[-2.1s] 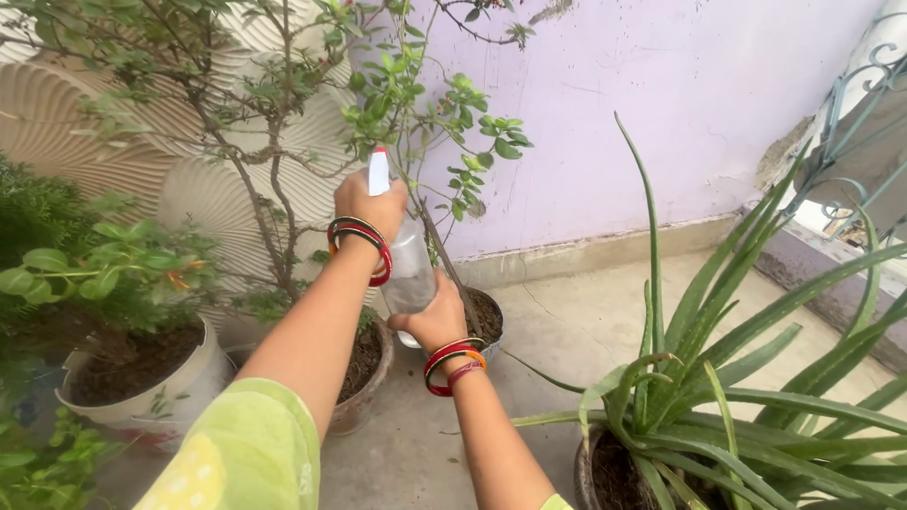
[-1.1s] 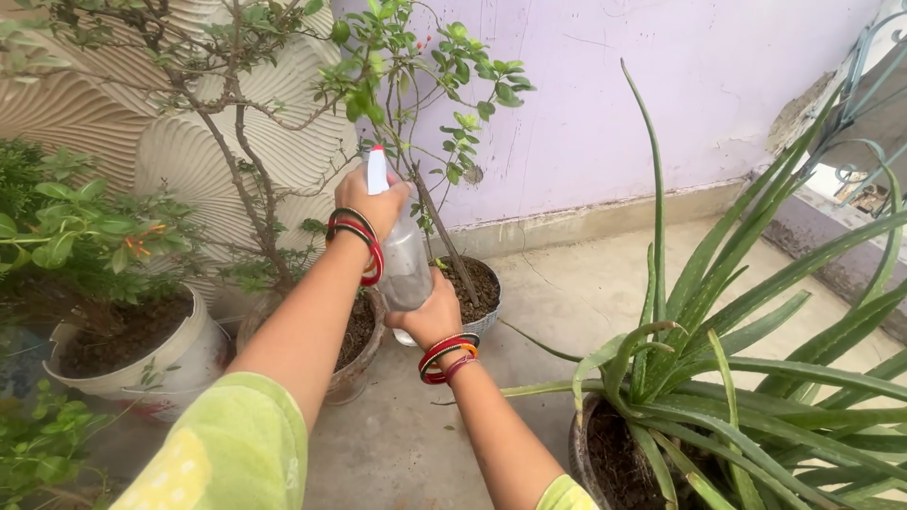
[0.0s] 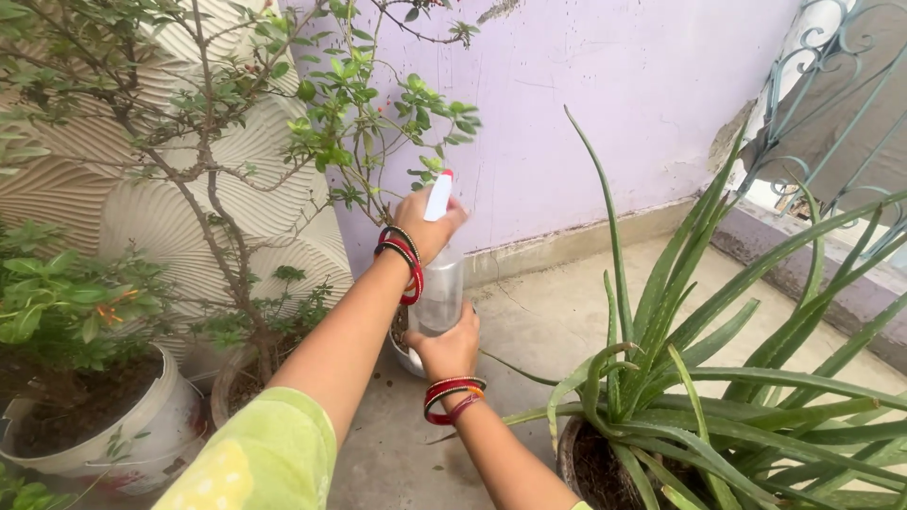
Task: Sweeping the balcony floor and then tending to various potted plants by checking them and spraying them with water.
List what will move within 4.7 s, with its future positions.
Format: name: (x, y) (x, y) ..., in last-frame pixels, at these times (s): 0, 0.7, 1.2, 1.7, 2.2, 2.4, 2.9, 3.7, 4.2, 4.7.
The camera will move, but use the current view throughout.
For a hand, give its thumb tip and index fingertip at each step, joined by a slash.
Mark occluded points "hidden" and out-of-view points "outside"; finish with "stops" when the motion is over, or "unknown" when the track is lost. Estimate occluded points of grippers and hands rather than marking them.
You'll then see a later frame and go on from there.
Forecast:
clear spray bottle with white and red nozzle: (439, 280) (434, 303) (436, 306) (430, 315) (418, 336) (416, 343) (419, 349) (426, 368) (424, 380) (432, 387)
left hand: (465, 213)/(453, 213) (439, 233)/(435, 238) (445, 243)/(435, 244) (438, 245)/(431, 248) (416, 263)/(410, 272) (415, 273)/(410, 280) (413, 283)/(407, 291) (428, 296)/(422, 309) (424, 313)/(419, 320) (439, 324)/(433, 329)
right hand: (408, 335)/(454, 300) (416, 356)/(458, 318) (419, 362)/(450, 325) (414, 370)/(443, 335) (405, 391)/(434, 350) (404, 400)/(437, 356) (405, 408)/(438, 364) (410, 425)/(447, 383) (407, 436)/(443, 398) (409, 442)/(445, 407)

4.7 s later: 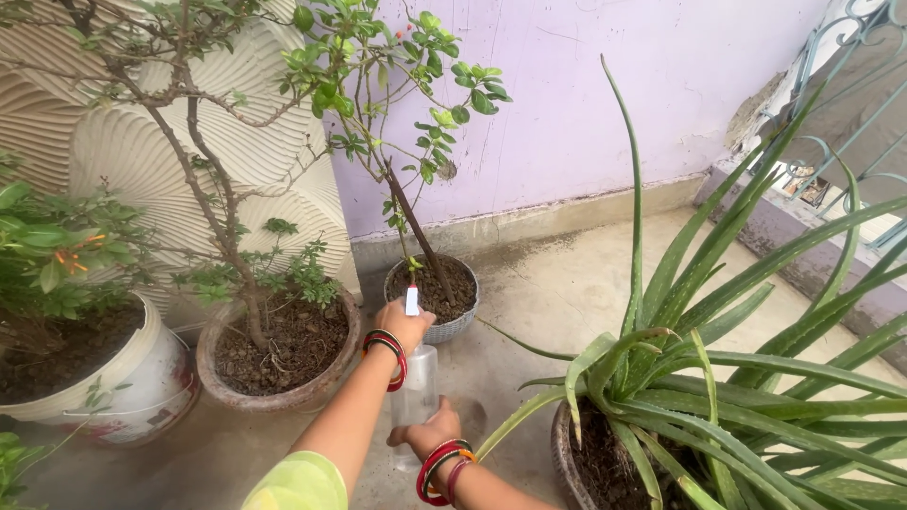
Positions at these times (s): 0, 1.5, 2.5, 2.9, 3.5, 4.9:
clear spray bottle with white and red nozzle: (415, 381) (398, 326) (387, 244) (377, 218) (384, 219) (395, 336)
left hand: (426, 315)/(419, 319) (398, 265)/(391, 264) (356, 134)/(359, 161) (358, 106)/(356, 129) (386, 127)/(374, 134) (419, 412)/(370, 348)
right hand: (389, 440)/(428, 402) (382, 392)/(419, 344) (377, 319)/(421, 252) (363, 298)/(420, 226) (379, 303)/(433, 231) (372, 264)/(377, 227)

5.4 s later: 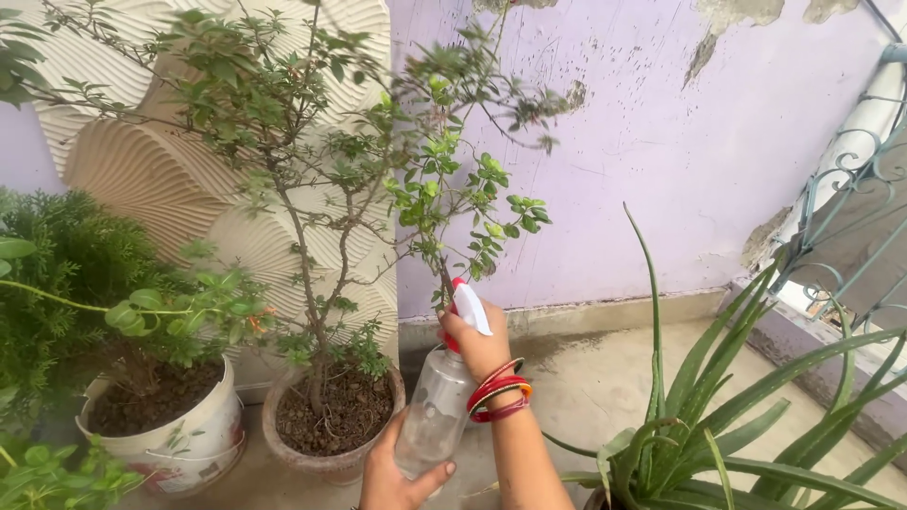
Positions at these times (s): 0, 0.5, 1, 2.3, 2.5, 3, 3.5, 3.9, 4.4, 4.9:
left hand: (446, 463)/(418, 403) (449, 465)/(415, 398) (455, 471)/(419, 403) (459, 456)/(415, 409) (457, 458)/(414, 414) (455, 460)/(413, 415) (441, 454)/(390, 407) (443, 457)/(397, 412) (443, 462)/(406, 418) (442, 464)/(403, 420)
right hand: (439, 318)/(443, 315) (428, 342)/(440, 325) (432, 323)/(436, 328) (445, 308)/(450, 315) (438, 313)/(445, 322) (440, 312)/(445, 321) (440, 320)/(445, 339) (435, 320)/(440, 339) (419, 332)/(425, 336) (422, 334)/(417, 327)

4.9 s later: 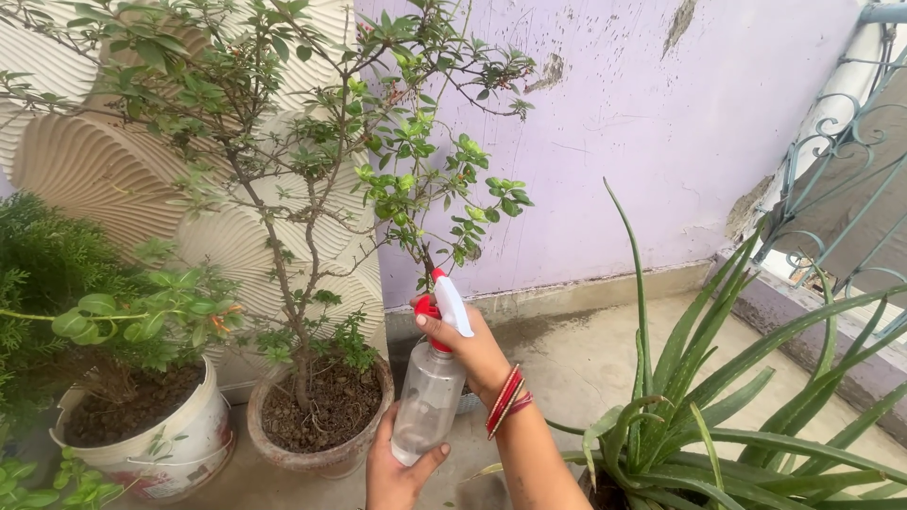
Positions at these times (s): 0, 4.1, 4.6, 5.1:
clear spray bottle with white and red nozzle: (431, 388) (393, 429) (397, 433) (425, 432)
right hand: (419, 319)/(415, 311) (442, 352)/(420, 343) (442, 345)/(417, 328) (436, 353)/(430, 336)

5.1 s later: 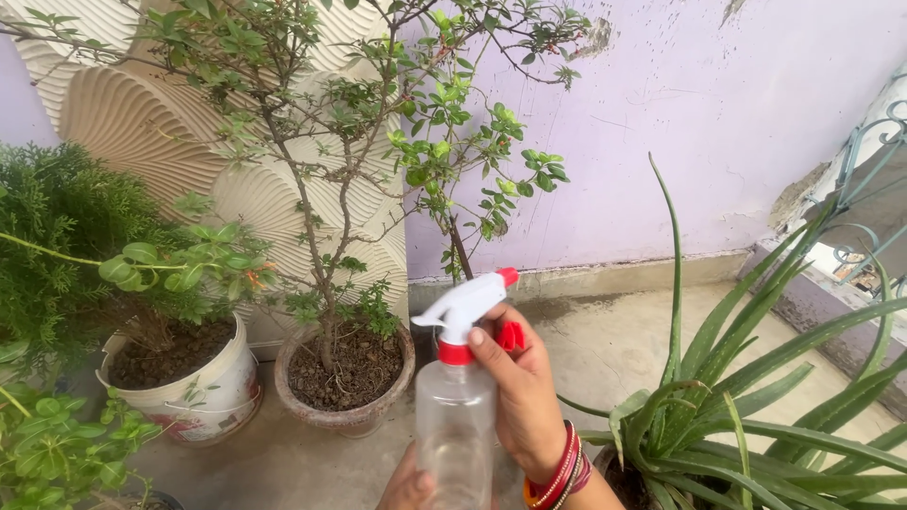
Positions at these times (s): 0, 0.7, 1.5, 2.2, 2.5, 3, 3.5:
clear spray bottle with white and red nozzle: (455, 412) (456, 393) (466, 398) (468, 405) (479, 414) (473, 446) (465, 448)
left hand: outside/(453, 462) (471, 450)/(412, 385) (472, 448)/(422, 381) (477, 458)/(426, 390) (492, 477)/(442, 403) (462, 509)/(481, 450) (440, 505)/(469, 458)
right hand: (474, 334)/(469, 315) (503, 354)/(476, 333) (542, 322)/(496, 353) (541, 344)/(493, 319) (539, 349)/(498, 335) (527, 390)/(495, 368) (491, 401)/(466, 382)

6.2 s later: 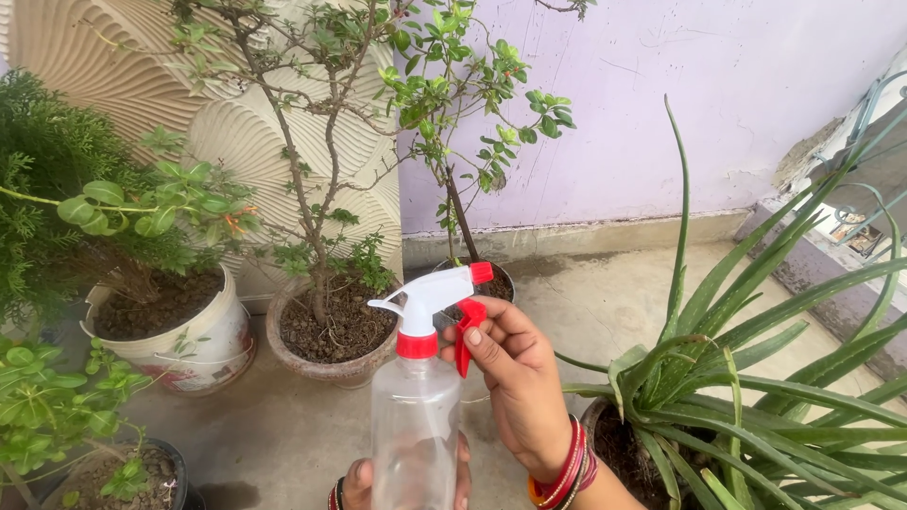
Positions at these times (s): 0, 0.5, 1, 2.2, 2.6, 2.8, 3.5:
clear spray bottle with white and red nozzle: (415, 411) (425, 406) (451, 408) (440, 408) (449, 412) (451, 414) (469, 412)
right hand: (472, 329)/(463, 303) (477, 321)/(473, 293) (485, 327)/(477, 289) (485, 317)/(466, 296) (483, 329)/(471, 304) (484, 333)/(474, 308) (449, 378)/(458, 341)

